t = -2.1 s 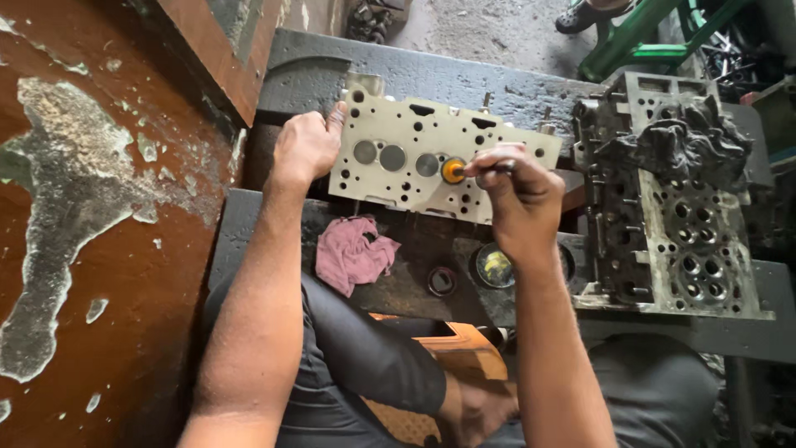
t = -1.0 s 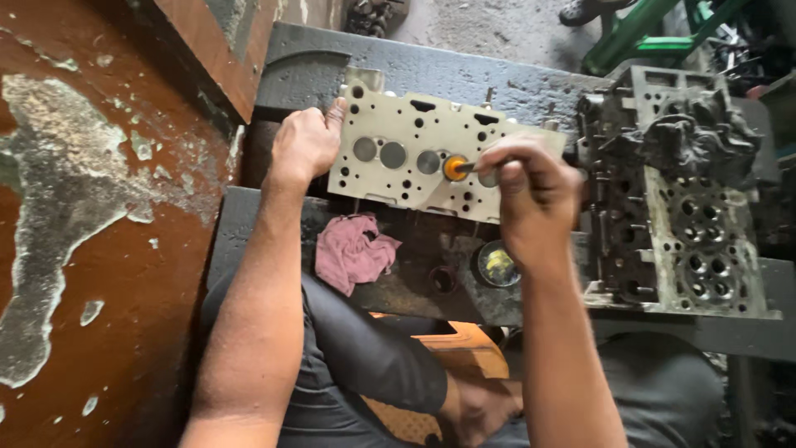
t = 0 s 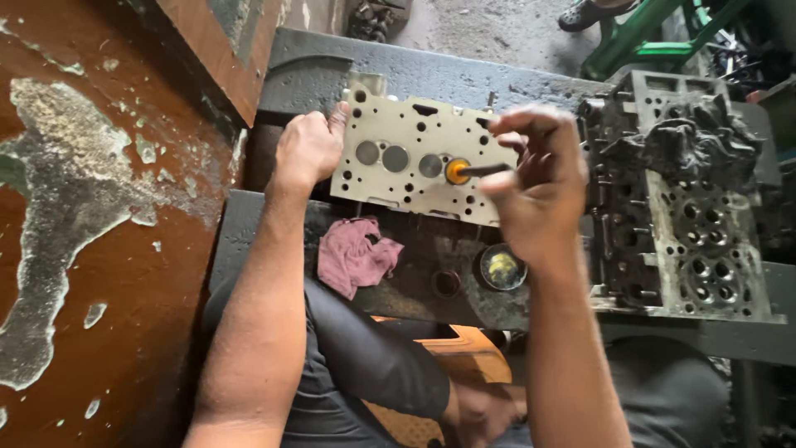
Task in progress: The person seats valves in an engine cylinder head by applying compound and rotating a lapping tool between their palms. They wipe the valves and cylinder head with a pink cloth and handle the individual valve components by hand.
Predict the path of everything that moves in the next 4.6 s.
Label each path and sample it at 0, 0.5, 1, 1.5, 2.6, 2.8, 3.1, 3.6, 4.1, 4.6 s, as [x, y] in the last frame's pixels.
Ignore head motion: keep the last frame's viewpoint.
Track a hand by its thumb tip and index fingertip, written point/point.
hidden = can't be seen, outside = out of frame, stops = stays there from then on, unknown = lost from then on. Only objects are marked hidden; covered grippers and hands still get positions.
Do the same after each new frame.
valve lapping stick with orange suction cup: [479, 171] [463, 172] [481, 170] [477, 161] [456, 167] [467, 161] [485, 152] [509, 161] [495, 165] [508, 170]
left hand: [343, 103]/[321, 132] [356, 99]/[313, 99] [537, 207]/[513, 114] [520, 195]/[489, 101] [492, 163]/[495, 101] [498, 138]/[484, 52] [546, 241]/[496, 145] [510, 176]/[530, 151] [510, 162]/[500, 156] [530, 184]/[529, 152]
right hand: [492, 162]/[509, 177] [553, 135]/[509, 172] [593, 52]/[585, 27] [580, 46]/[580, 14] [562, 68]/[563, 39] [496, 133]/[516, 92] [578, 64]/[586, 31] [533, 276]/[520, 247] [492, 306]/[505, 256] [487, 300]/[497, 254]

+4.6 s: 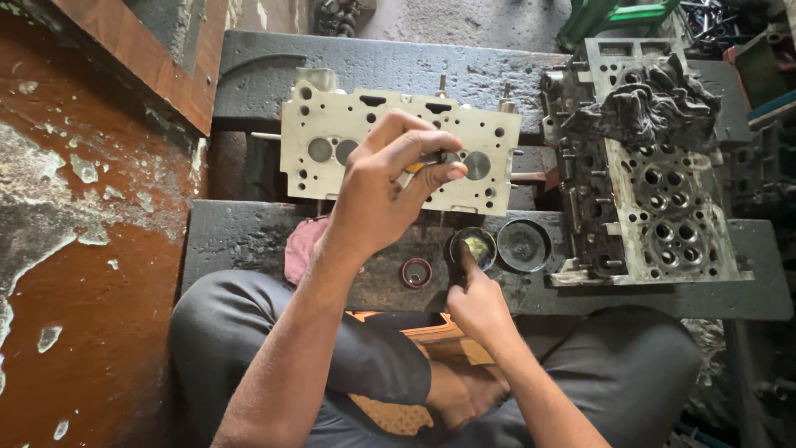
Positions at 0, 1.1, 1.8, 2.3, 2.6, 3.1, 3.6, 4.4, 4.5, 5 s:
valve lapping stick with orange suction cup: [434, 158] [413, 150] [411, 153] [419, 151] [432, 144] [417, 150] [415, 148] [424, 145] [428, 148] [422, 154]
left hand: [458, 169]/[450, 138] [439, 151]/[422, 144] [440, 154]/[421, 142] [445, 154]/[431, 138] [437, 148]/[448, 136] [447, 152]/[419, 139] [446, 151]/[418, 138] [439, 148]/[429, 142] [429, 151]/[436, 152] [421, 166]/[450, 139]
right hand: [459, 288]/[466, 242] [458, 291]/[465, 246] [450, 273]/[452, 207] [437, 229]/[435, 166] [437, 229]/[430, 161] [433, 226]/[431, 165] [449, 226]/[440, 160] [511, 188]/[510, 134] [549, 160]/[554, 112] [637, 126]/[647, 129]

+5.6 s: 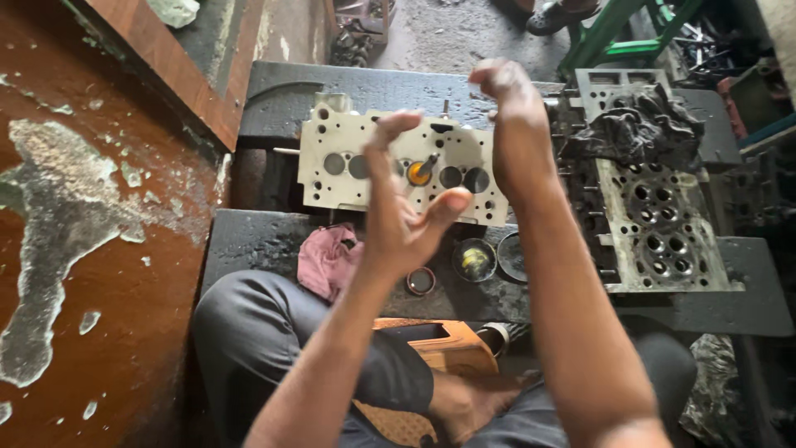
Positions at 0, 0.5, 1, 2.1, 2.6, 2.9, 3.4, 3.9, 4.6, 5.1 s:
valve lapping stick with orange suction cup: [425, 168] [406, 164] hidden [408, 169] [416, 163] [422, 158] [423, 170] [414, 164] stops
left hand: [469, 189]/[416, 120] [479, 183]/[429, 106] [369, 78]/[448, 48] [432, 146]/[413, 78] [388, 79]/[398, 27] [474, 176]/[425, 111] [490, 239]/[444, 167] [327, 127]/[309, 146] stops
right hand: [503, 72]/[475, 78] [453, 107]/[452, 79] [454, 137]/[447, 105] [469, 123]/[462, 91] [427, 176]/[431, 137] [475, 69]/[503, 39] [530, 47]/[513, 25] [427, 168]/[426, 160] [427, 164]/[422, 162] [430, 172]/[435, 144]

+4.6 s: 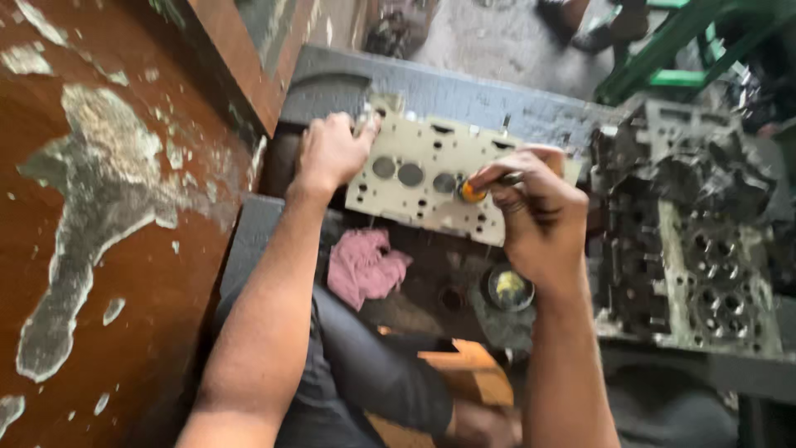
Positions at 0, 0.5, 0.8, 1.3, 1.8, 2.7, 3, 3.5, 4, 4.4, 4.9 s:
valve lapping stick with orange suction cup: [491, 185] [498, 185] [523, 182] [524, 163] [607, 184] [549, 189] [582, 180] [663, 208] [602, 195] [568, 176] [482, 186]
pink cloth: [366, 266] [366, 266] [366, 266] [366, 266] [371, 263] [416, 265] [411, 263] [376, 264] stops
left hand: [374, 112]/[349, 126] [375, 109]/[348, 126] [374, 113]/[347, 131] [371, 115]/[341, 119] [354, 240]/[352, 233] [435, 253]/[421, 244] [415, 258]/[400, 247] [369, 124]/[362, 128] [352, 116]/[339, 126] [356, 119]/[343, 127] [363, 116]/[341, 125]
right hand: [497, 179]/[488, 175] [503, 191]/[515, 160] [525, 191]/[517, 182] [508, 172]/[511, 156] [596, 176]/[590, 174] [513, 192]/[504, 200] [545, 182]/[533, 194] [590, 193]/[588, 196] [535, 186]/[543, 183] [513, 174]/[524, 173] [477, 194]/[473, 163]

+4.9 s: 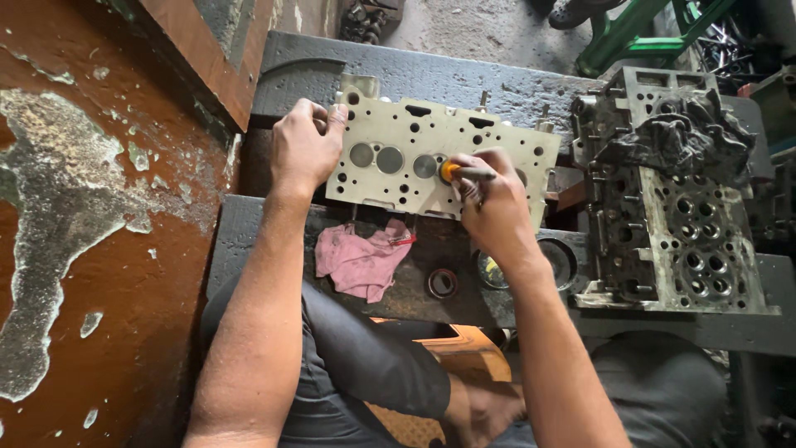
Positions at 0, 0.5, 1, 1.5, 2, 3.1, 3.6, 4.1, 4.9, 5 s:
valve lapping stick with orange suction cup: [469, 172] [481, 162] [475, 164] [478, 165] [468, 158] [479, 167] [481, 168] [481, 171] [491, 169] [490, 170]
left hand: [345, 109]/[323, 119] [350, 106]/[328, 117] [351, 108]/[328, 114] [452, 146]/[400, 95] [531, 188]/[488, 84] [531, 199]/[495, 109] [336, 55]/[329, 75] [343, 83]/[325, 95] [357, 94]/[335, 104] [355, 94]/[331, 102]
right hand: [464, 179]/[458, 148] [501, 162]/[495, 157] [484, 146]/[511, 155] [563, 65]/[524, 122] [572, 82]/[558, 84] [562, 93]/[568, 57] [503, 167]/[498, 156] [466, 179]/[489, 169] [500, 172]/[493, 163] [486, 176]/[507, 170]

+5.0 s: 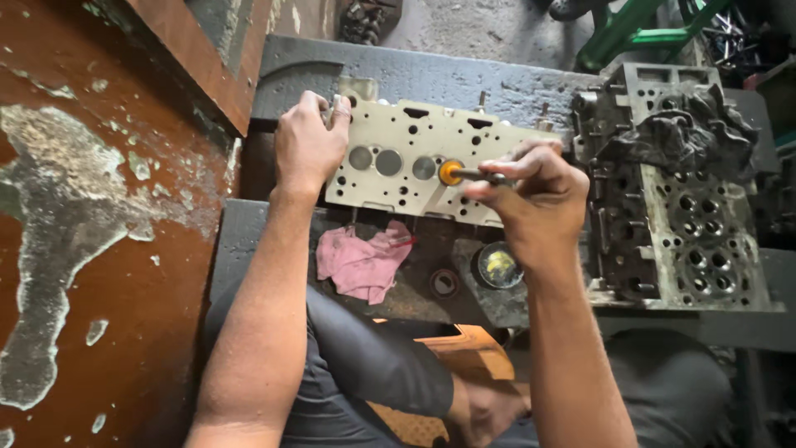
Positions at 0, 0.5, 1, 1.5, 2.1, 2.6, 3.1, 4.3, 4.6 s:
valve lapping stick with orange suction cup: [478, 175] [485, 180] [477, 182] [475, 184] [477, 173] [469, 174] [471, 168] [461, 171] [464, 168]
left hand: [343, 100]/[321, 109] [343, 102]/[321, 110] [345, 103]/[321, 111] [345, 101]/[322, 108] [345, 104]/[321, 109] [344, 105]/[320, 111] [343, 104]/[319, 109] [423, 156]/[371, 105] [468, 80]/[486, 16]
right hand: [474, 181]/[495, 174] [492, 186]/[489, 182] [461, 190]/[500, 179] [467, 183]/[472, 181] [516, 180]/[510, 162] [478, 176]/[481, 172] [480, 179]/[495, 171] [523, 123]/[495, 145] [518, 128]/[504, 89]

